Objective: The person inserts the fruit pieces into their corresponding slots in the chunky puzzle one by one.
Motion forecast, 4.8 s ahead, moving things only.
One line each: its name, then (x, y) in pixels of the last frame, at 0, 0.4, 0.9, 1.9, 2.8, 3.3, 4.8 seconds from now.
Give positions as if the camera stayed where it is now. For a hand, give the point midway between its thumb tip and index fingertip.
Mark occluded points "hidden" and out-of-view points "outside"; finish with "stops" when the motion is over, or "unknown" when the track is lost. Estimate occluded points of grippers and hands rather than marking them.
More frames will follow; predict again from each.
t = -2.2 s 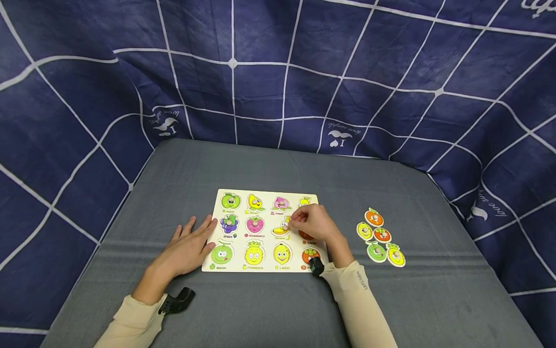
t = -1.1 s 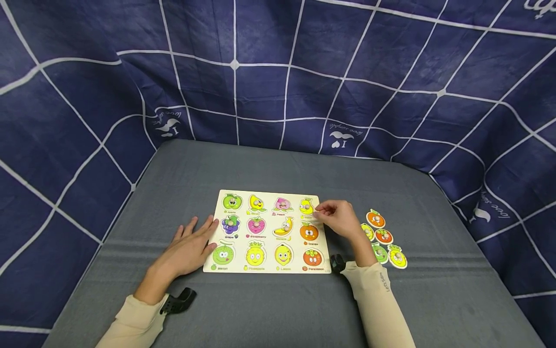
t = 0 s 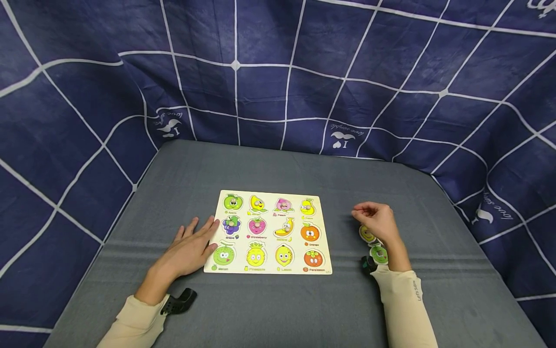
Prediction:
right hand: (353, 213) (362, 211) (369, 211) (384, 215) (382, 221) (380, 222) (377, 219)

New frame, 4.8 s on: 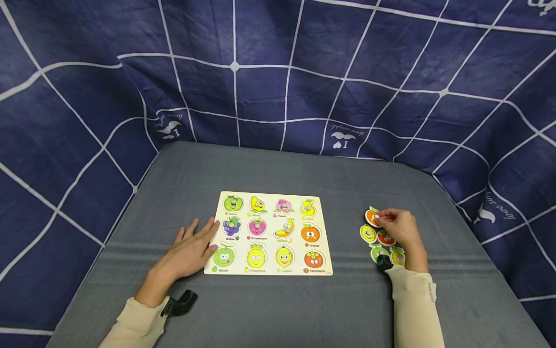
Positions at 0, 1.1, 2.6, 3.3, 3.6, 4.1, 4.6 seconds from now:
orange fruit puzzle piece: (374, 217) (357, 219) (338, 225) (328, 227) (324, 229) (315, 231) (310, 233)
right hand: (378, 220) (360, 223) (340, 229) (329, 230) (324, 232) (315, 235) (311, 235)

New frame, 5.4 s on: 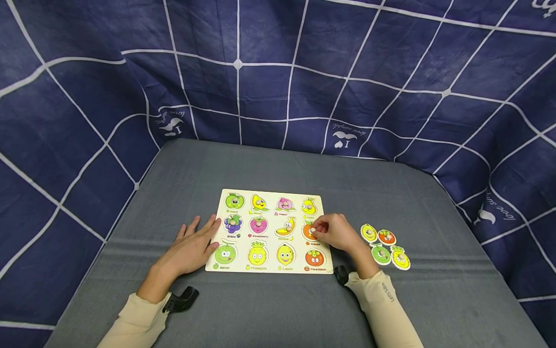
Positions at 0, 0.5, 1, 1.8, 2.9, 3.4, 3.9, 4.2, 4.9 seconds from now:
right hand: (310, 235) (310, 236) (316, 235) (348, 240) (383, 254) (384, 257) stops

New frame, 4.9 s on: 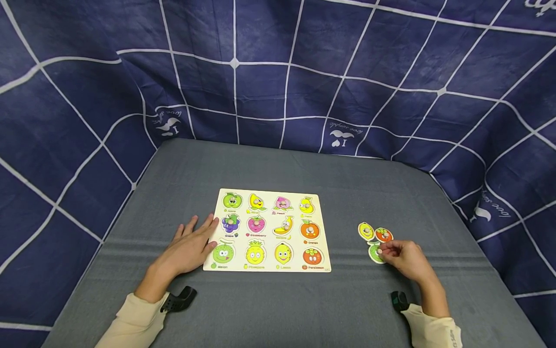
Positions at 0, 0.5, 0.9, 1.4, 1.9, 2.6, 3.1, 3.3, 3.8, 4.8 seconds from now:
green melon puzzle piece: (378, 252) (376, 252) (370, 252) (363, 250) (354, 246) (340, 245) (327, 243) (321, 245) (310, 246) (288, 250)
right hand: (381, 257) (380, 256) (373, 256) (367, 253) (357, 249) (342, 248) (328, 247) (323, 248) (310, 249) (288, 254)

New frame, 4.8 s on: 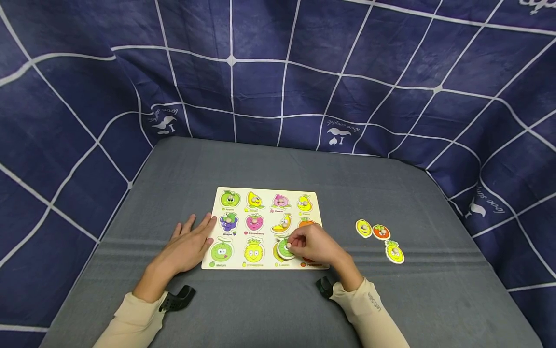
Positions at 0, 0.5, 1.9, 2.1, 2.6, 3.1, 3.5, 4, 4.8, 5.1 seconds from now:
green melon puzzle piece: (287, 248) (277, 246) (250, 249) (245, 249) (237, 250) (230, 251) (225, 250) stops
right hand: (286, 252) (276, 250) (249, 252) (245, 252) (236, 253) (229, 253) (224, 253) (220, 253) stops

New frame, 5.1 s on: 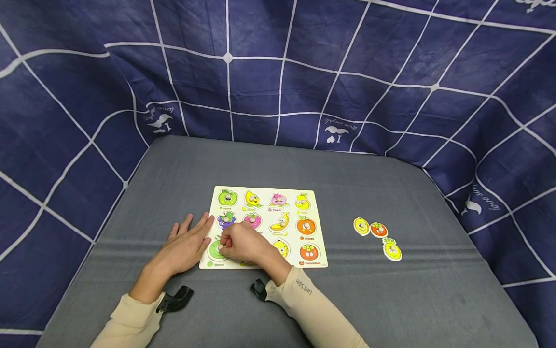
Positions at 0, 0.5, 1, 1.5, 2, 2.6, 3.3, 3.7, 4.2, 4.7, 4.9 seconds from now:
right hand: (216, 253) (216, 254) (216, 253) (216, 253) (227, 244) (239, 240) (262, 236) (272, 235) (284, 233) (296, 233) (304, 234)

